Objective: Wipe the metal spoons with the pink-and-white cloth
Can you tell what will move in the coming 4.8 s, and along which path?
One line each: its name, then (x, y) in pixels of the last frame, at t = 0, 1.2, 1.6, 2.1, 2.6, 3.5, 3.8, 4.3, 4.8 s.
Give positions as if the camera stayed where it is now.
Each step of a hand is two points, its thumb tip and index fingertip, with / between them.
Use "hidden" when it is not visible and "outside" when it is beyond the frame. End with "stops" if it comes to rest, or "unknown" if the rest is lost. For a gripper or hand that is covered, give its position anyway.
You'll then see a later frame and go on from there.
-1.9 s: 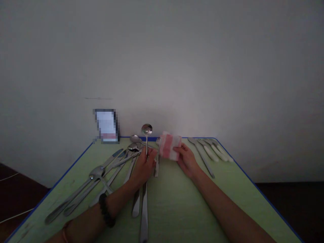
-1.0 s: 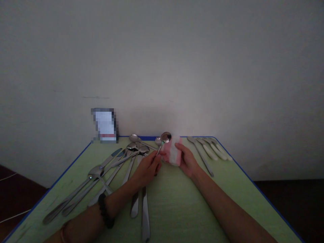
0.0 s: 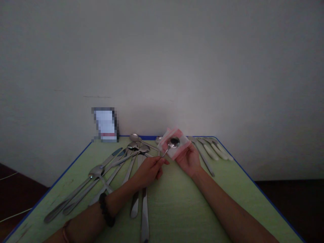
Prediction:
round metal spoon: (165, 154) (154, 148) (155, 148) (156, 148) (162, 152) (161, 153) (160, 153) (161, 154) (162, 156)
pink-and-white cloth: (174, 144) (168, 149) (166, 148) (169, 146) (169, 147) (171, 145) (169, 145) stops
left hand: (165, 157)/(169, 164) (160, 152)/(159, 155) unknown
right hand: (184, 140)/(179, 136) (174, 145)/(173, 139) (177, 143)/(180, 143) (178, 141)/(177, 138) (178, 141)/(170, 138) (177, 147)/(176, 139) (173, 145)/(172, 138) (175, 142)/(172, 142) (170, 145)/(169, 144)

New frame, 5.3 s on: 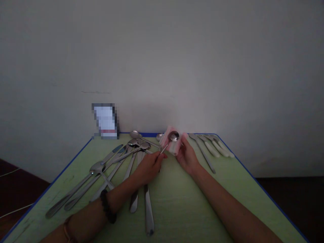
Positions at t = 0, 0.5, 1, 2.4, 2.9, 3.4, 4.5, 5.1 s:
right hand: (181, 135)/(177, 135) (175, 140)/(175, 136) stops

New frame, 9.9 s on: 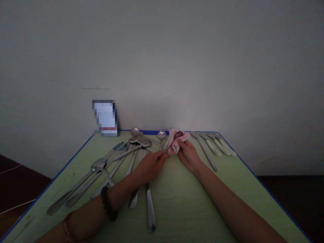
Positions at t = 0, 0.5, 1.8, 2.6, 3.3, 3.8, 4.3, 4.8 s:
left hand: (167, 155)/(168, 161) (167, 153)/(169, 159) (167, 152)/(169, 160) (167, 154)/(170, 160) (167, 153)/(170, 158) (166, 152)/(169, 153) (167, 153)/(170, 157) (164, 150)/(166, 145)
right hand: (177, 138)/(177, 137) (178, 137)/(178, 136) (176, 137)/(175, 141) (180, 134)/(177, 137) (179, 135)/(177, 138) (182, 133)/(181, 135) stops

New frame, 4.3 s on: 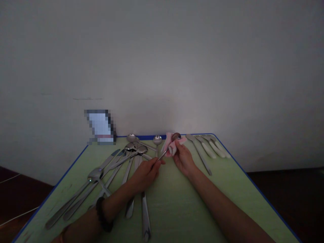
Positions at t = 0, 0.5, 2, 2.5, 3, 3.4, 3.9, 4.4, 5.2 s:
round metal spoon: (164, 153) (161, 152) (161, 154) (162, 154) (158, 154) (149, 149) (149, 149) (144, 148) (145, 149)
pink-and-white cloth: (173, 144) (172, 144) (173, 146) (172, 147) (171, 146) (165, 153) (165, 155) (161, 159) (162, 159)
left hand: (161, 161)/(165, 163) (158, 158)/(161, 151) (155, 160)/(159, 154) (159, 161)/(163, 155) (157, 159)/(157, 157) (147, 148)/(149, 147) (151, 149)/(154, 148) (146, 146)/(151, 148) (147, 146)/(152, 149)
right hand: (175, 139)/(174, 141) (177, 140)/(176, 140) (174, 141)/(172, 144) (173, 141)/(171, 146) (172, 141)/(170, 144) (167, 146)/(165, 151) (166, 148)/(163, 151) (162, 153)/(157, 152) (162, 152)/(158, 150)

